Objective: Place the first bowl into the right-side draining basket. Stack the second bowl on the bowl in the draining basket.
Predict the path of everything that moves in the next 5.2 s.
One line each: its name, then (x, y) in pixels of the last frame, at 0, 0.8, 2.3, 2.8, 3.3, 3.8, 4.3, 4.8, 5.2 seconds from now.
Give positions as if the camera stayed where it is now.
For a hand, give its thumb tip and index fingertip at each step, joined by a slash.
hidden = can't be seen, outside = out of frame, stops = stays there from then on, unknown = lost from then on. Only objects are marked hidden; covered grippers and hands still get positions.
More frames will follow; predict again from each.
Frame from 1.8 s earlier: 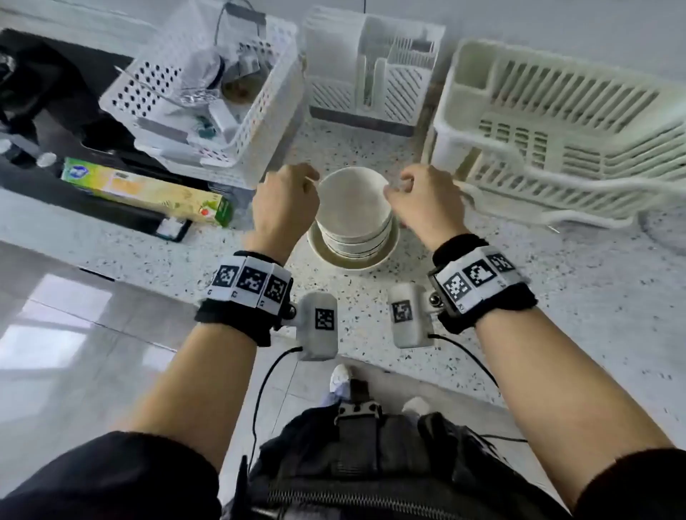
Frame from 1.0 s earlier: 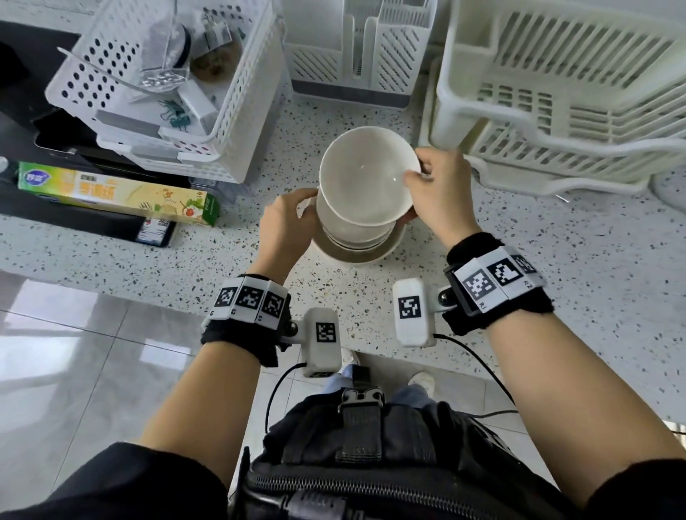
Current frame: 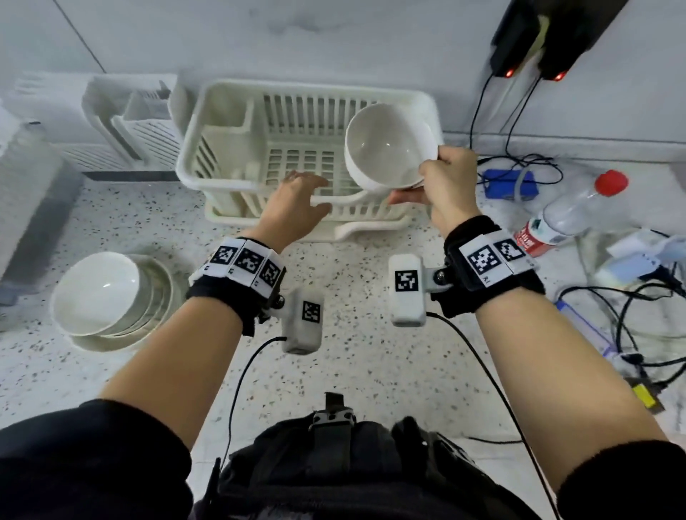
small plain white bowl: (390, 148) (370, 141) (365, 153) stops
small plain white bowl: (99, 293) (99, 293) (99, 293) (99, 293) (115, 289) (97, 271) (266, 189) (386, 115) (381, 113)
left hand: (328, 204)/(325, 180) (351, 199)/(336, 175) (256, 203)/(264, 190) (40, 283)/(52, 259) (55, 316)/(75, 289) (43, 287)/(62, 260) (216, 220)/(229, 200) (317, 178)/(326, 162) (336, 154)/(343, 142)
right hand: (424, 179)/(408, 164) (392, 155)/(395, 148) (312, 161)/(305, 163) (135, 268)/(146, 261) (149, 285)/(147, 265) (147, 268)/(140, 260) (310, 214)/(297, 194) (419, 147)/(412, 125) (408, 126)/(405, 116)

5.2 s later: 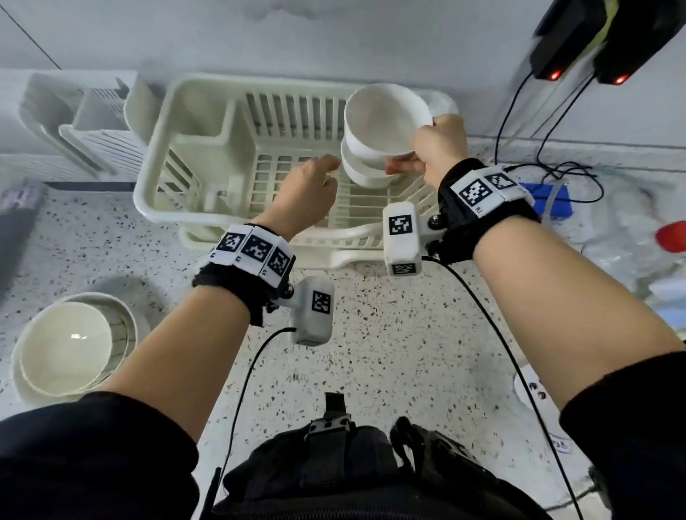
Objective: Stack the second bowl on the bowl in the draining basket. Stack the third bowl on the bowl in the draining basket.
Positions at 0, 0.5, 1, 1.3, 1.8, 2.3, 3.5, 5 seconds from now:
small plain white bowl: (387, 125) (376, 136) (377, 140) (377, 141) (382, 140) (385, 140) (371, 161) (371, 161)
cream bowl with dark stripes: (69, 346) (69, 346) (69, 346) (69, 346) (69, 346) (69, 346) (91, 336) (337, 204)
left hand: (328, 178)/(339, 161) (334, 181)/(343, 156) (338, 180)/(348, 160) (343, 180)/(352, 146) (350, 182)/(356, 151) (326, 188)/(328, 148) outside/(13, 351) (238, 256)/(263, 226)
right hand: (420, 144)/(417, 128) (403, 144)/(406, 127) (398, 147)/(395, 142) (403, 159)/(403, 139) (409, 157)/(408, 135) (418, 161)/(421, 134) (93, 343)/(109, 316) (367, 261)/(352, 222)

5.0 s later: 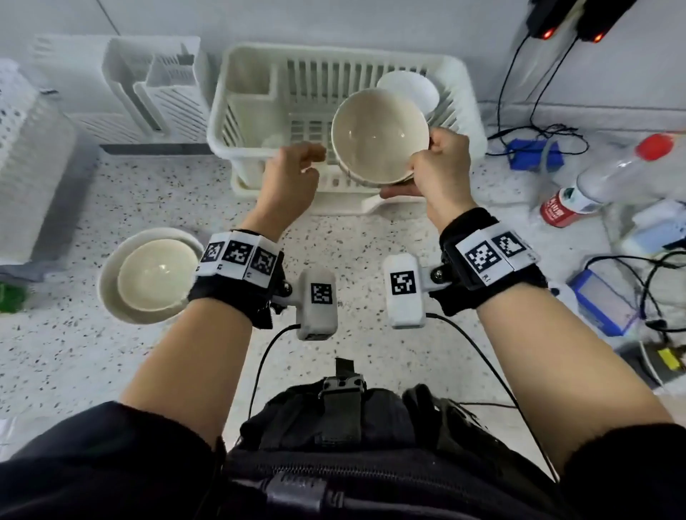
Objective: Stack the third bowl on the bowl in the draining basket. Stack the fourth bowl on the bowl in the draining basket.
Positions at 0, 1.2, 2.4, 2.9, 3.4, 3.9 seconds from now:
cream bowl with dark stripes: (379, 137) (407, 89) (404, 93) (409, 82) (399, 95) (399, 95)
left hand: (306, 173)/(324, 150) (373, 121)/(384, 93) (375, 119)/(385, 96) (362, 129)/(368, 92) (236, 227)/(251, 198) (97, 291)/(98, 271)
right hand: (415, 168)/(400, 141) (439, 96)/(431, 78) (433, 99)/(430, 82) (434, 99)/(426, 91) (269, 189)/(265, 189) (165, 265)/(172, 252)

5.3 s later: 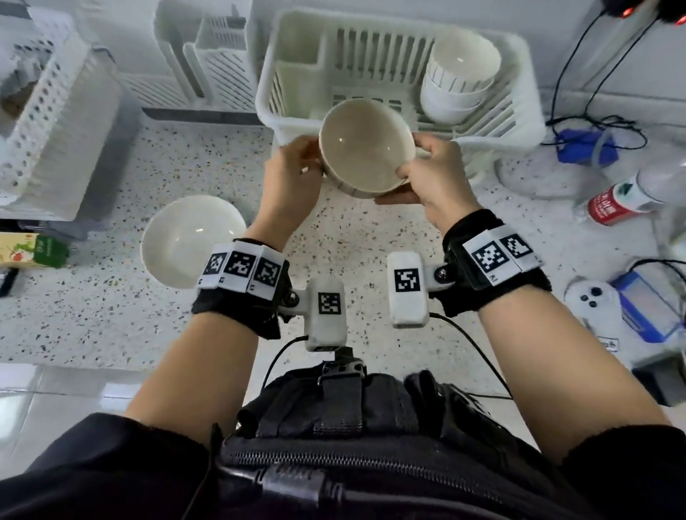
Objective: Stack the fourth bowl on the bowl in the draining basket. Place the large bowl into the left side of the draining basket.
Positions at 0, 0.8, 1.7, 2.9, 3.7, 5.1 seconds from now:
cream bowl with dark stripes: (367, 148) (491, 26) (470, 50) (473, 45) stops
large white bowl: (193, 240) (193, 240) (193, 240) (193, 240) (193, 240) (317, 109)
left hand: (310, 171)/(329, 144) (422, 91)/(432, 62) (431, 95)/(435, 53) (437, 93)/(435, 50) (244, 202)/(256, 171) (240, 137)/(258, 134)
right hand: (399, 173)/(395, 140) (523, 54)/(522, 24) (498, 72)/(488, 50) (498, 64)/(498, 73) (295, 177)/(291, 171) (355, 166)/(358, 127)

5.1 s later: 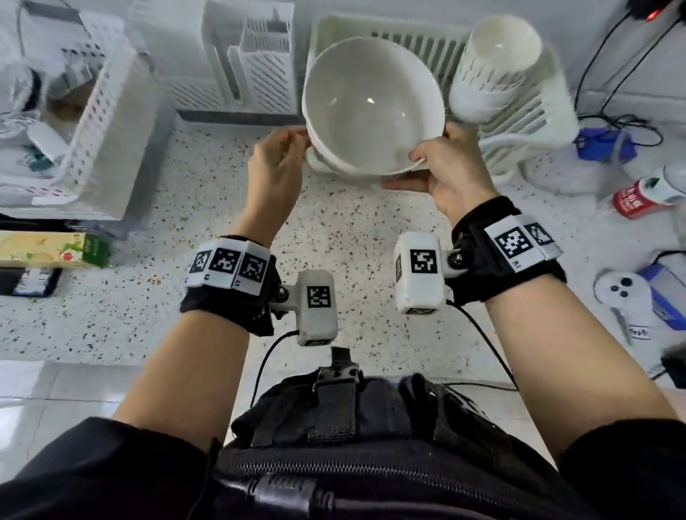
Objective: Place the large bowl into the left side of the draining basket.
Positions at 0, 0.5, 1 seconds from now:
large white bowl: (373, 108) (435, 69) (408, 85)
left hand: (300, 136)/(314, 133) (382, 103)/(384, 81) (364, 89)/(364, 75)
right hand: (409, 162)/(409, 125) (469, 105)/(466, 86) (433, 113)/(432, 100)

